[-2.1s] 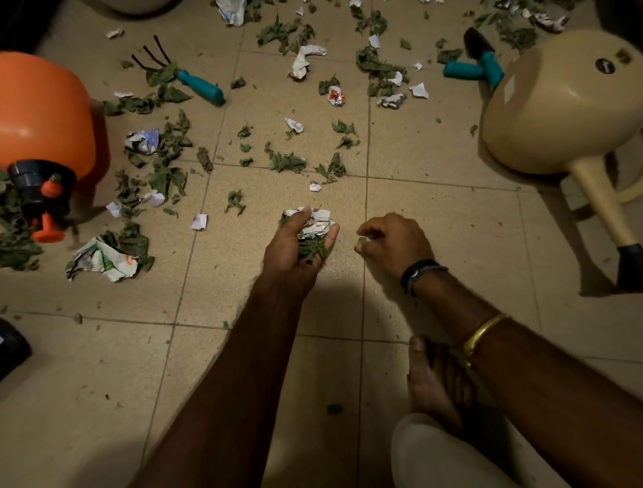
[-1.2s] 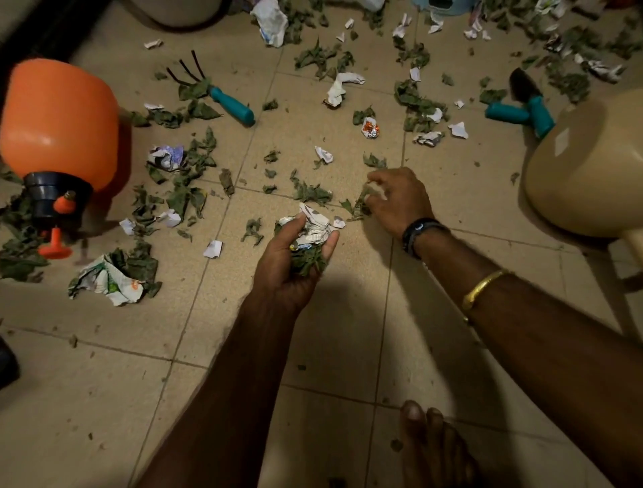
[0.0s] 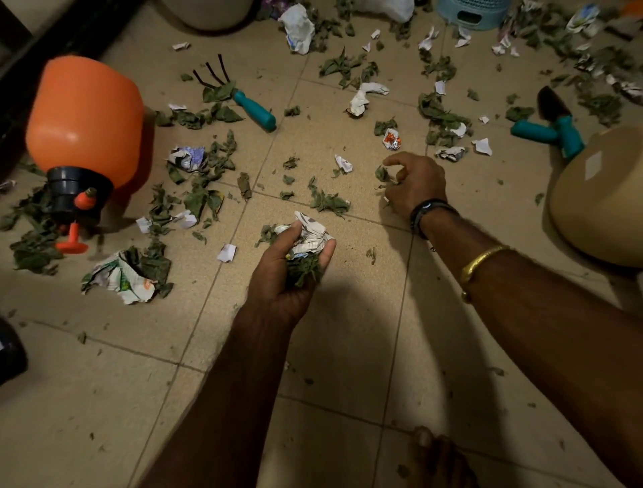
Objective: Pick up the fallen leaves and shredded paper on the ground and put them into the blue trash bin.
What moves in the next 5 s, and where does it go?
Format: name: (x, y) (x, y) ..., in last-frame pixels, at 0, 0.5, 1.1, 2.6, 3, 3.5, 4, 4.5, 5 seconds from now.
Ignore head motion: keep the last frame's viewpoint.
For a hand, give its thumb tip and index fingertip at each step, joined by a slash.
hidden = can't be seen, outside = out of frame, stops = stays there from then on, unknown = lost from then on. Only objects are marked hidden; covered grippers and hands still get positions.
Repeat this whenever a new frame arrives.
bunch of crumpled printed paper and leaves: (306, 250) (320, 248) (339, 265) hidden hidden hidden hidden hidden hidden
green leaf sprig: (373, 217) (380, 212) (419, 247) hidden hidden hidden hidden hidden hidden
left hand: (306, 225)/(315, 223) (319, 224)/(327, 224) (338, 245)/(344, 237) unknown
right hand: (392, 190)/(384, 164) (383, 212)/(376, 208) (406, 241)/(412, 227) unknown

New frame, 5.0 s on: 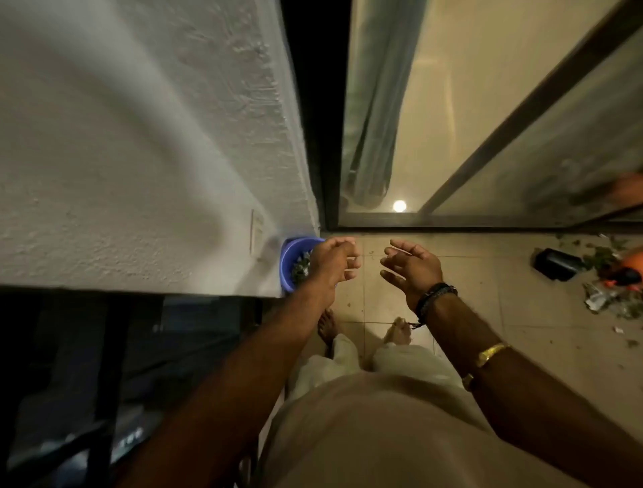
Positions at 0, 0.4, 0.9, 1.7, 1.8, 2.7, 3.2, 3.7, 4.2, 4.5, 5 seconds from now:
left hand: (351, 246)/(356, 244) (524, 272)/(529, 274) outside outside outside outside outside outside outside outside outside
right hand: (391, 259)/(390, 246) (573, 305)/(577, 292) outside outside outside outside outside outside outside outside outside

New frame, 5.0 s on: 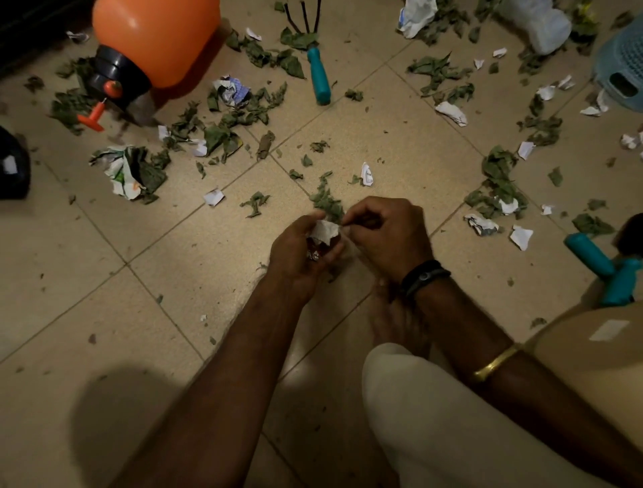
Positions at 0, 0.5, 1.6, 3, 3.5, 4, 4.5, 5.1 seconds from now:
red and white crumpled wrapper: (314, 253) (277, 249) (273, 239) hidden hidden hidden hidden hidden
crumpled off-white printed paper: (325, 231) (287, 230) (283, 217) hidden (291, 157) (262, 178) (223, 199) (170, 226)
long clump of green leaves: (325, 199) (325, 199) (331, 208) hidden (287, 178) (260, 198) (256, 224) (174, 248)
small twisted white paper scrap: (367, 174) (367, 174) (367, 174) (319, 171) hidden hidden hidden hidden
small crumpled green leaf: (318, 146) (318, 146) (318, 146) (318, 146) (318, 146) (300, 175) hidden hidden
forked green leaf sprig: (255, 203) (255, 203) (255, 203) (255, 203) hidden hidden hidden (243, 226)
left hand: (322, 219)/(328, 216) (283, 218)/(287, 214) (280, 206)/(285, 204) (321, 167)/(327, 169) (288, 152)/(295, 147) (259, 174)/(264, 167) (251, 192)/(266, 188) (167, 219)/(174, 215)
right hand: (350, 225)/(347, 219) (329, 276)/(328, 260) (339, 196)/(333, 202) (319, 176)/(321, 158) (352, 114)/(346, 99) (292, 163)/(300, 165) (252, 200)/(245, 193) (238, 227)/(244, 224)

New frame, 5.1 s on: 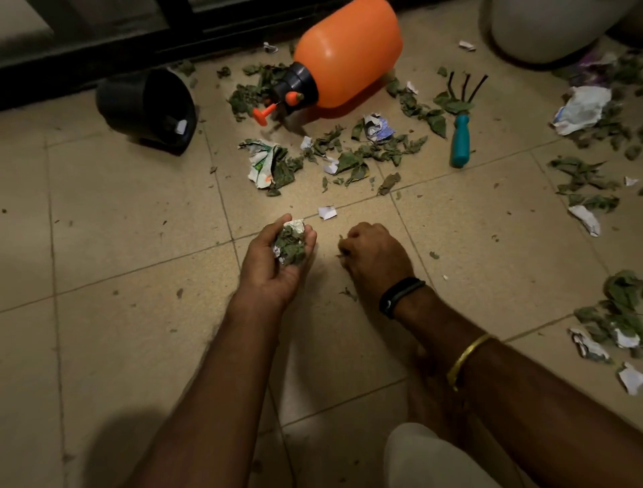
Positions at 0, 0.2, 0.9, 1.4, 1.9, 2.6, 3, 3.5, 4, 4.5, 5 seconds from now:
crumpled off-white printed paper: (294, 226) (300, 235) (296, 217) (324, 211) (341, 196) (337, 180) (324, 182) (327, 190) (328, 125) hidden hidden
long clump of green leaves: (289, 247) (295, 254) (292, 238) (319, 232) (334, 214) (331, 202) (320, 204) (321, 211) (323, 166) hidden hidden
rolled brownish dry leaf: (389, 183) (389, 183) (389, 183) (389, 183) (375, 174) hidden hidden hidden hidden hidden hidden
bunch of purple-white paper and leaves: (379, 136) (379, 136) (379, 136) (379, 136) (379, 136) (379, 136) (350, 145) (378, 198) (447, 152) hidden hidden
left hand: (295, 220)/(300, 217) (298, 228)/(301, 227) (294, 212)/(297, 211) (321, 203)/(323, 204) (339, 185)/(341, 185) (336, 175)/(337, 174) (323, 179)/(324, 177) (326, 185)/(326, 182) (327, 108)/(327, 126) unknown
right hand: (341, 248)/(345, 247) (352, 235)/(343, 235) (322, 214)/(326, 213) (345, 195)/(341, 202) (368, 178)/(373, 171) (366, 143)/(390, 122) (327, 172)/(345, 133) (391, 190)/(381, 201) (430, 133)/(428, 139) unknown

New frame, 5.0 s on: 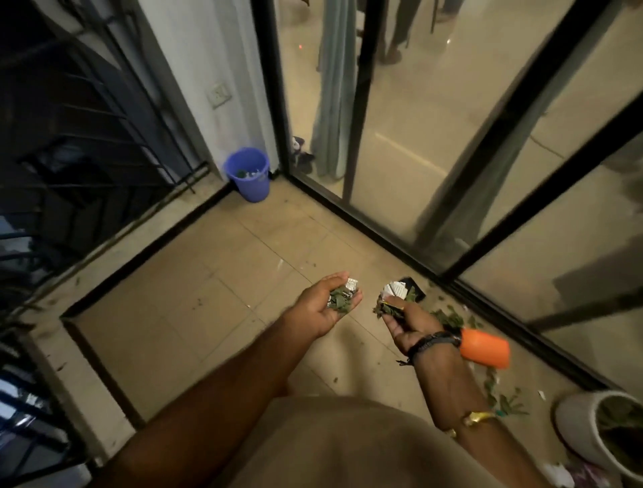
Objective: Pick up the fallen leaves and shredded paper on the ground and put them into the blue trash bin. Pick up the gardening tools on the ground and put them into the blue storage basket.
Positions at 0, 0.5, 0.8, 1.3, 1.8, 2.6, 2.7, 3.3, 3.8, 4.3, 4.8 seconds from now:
crumpled off-white printed paper: (351, 285) (215, 204) (188, 144) (186, 96) hidden hidden hidden hidden hidden hidden hidden
long clump of green leaves: (341, 300) (209, 217) (183, 155) (180, 105) (213, 128) hidden hidden hidden hidden hidden hidden
bunch of purple-white paper and leaves: (393, 298) (244, 196) (212, 138) (200, 91) (230, 118) hidden hidden hidden hidden hidden hidden
left hand: (349, 283)/(350, 279) (213, 202)/(214, 199) (186, 140)/(187, 144) (183, 95)/(186, 95) (218, 124)/(220, 122) (234, 132)/(236, 136) (229, 116)/(232, 119) (222, 87)/(230, 89) (278, 154)/(284, 158) (370, 233)/(369, 235) (481, 287)/(484, 292)
right hand: (380, 298)/(382, 297) (239, 202)/(241, 200) (208, 147)/(210, 143) (198, 100)/(202, 99) (226, 123)/(231, 124) (242, 133)/(246, 133) (239, 121)/(243, 123) (233, 102)/(237, 94) (289, 173)/(299, 173) (378, 247)/(388, 250) (497, 309)/(512, 313)

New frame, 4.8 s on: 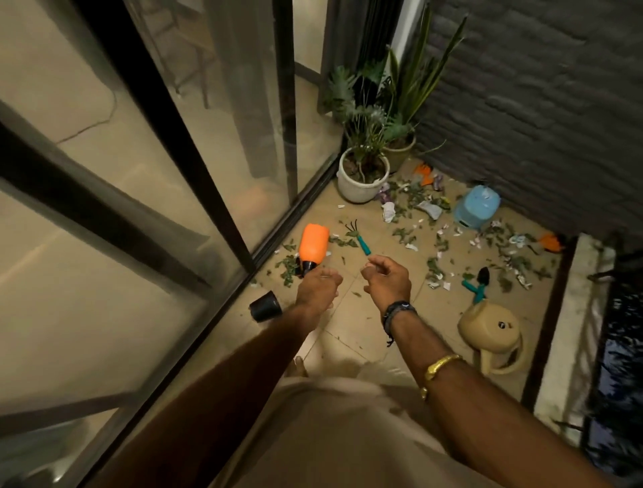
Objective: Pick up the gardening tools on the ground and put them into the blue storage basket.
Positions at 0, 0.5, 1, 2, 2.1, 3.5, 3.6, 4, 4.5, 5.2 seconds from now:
broad wilted green leaf: hidden hidden (358, 208) (343, 229) (343, 230) (344, 252) (344, 254) (345, 260) hidden hidden
cluster of wilted green leaves: (343, 240) (343, 240) (343, 240) hidden hidden hidden (332, 237) (351, 247) (346, 256) (341, 278)
left hand: (337, 279)/(340, 276) (358, 206)/(358, 208) (355, 218)/(356, 220) (341, 226)/(342, 223) (342, 227)/(342, 223) (341, 249)/(343, 245) (341, 251)/(343, 248) (342, 256)/(344, 253) (340, 257)/(342, 256) (336, 275)/(338, 272)
right hand: (362, 270)/(366, 258) (374, 195)/(368, 189) (363, 220)/(360, 216) (342, 213)/(342, 213) (341, 208)/(339, 207) (337, 242)/(328, 236) (340, 246)/(330, 241) (350, 242)/(347, 245) (345, 261)/(342, 253) (348, 261)/(339, 257)

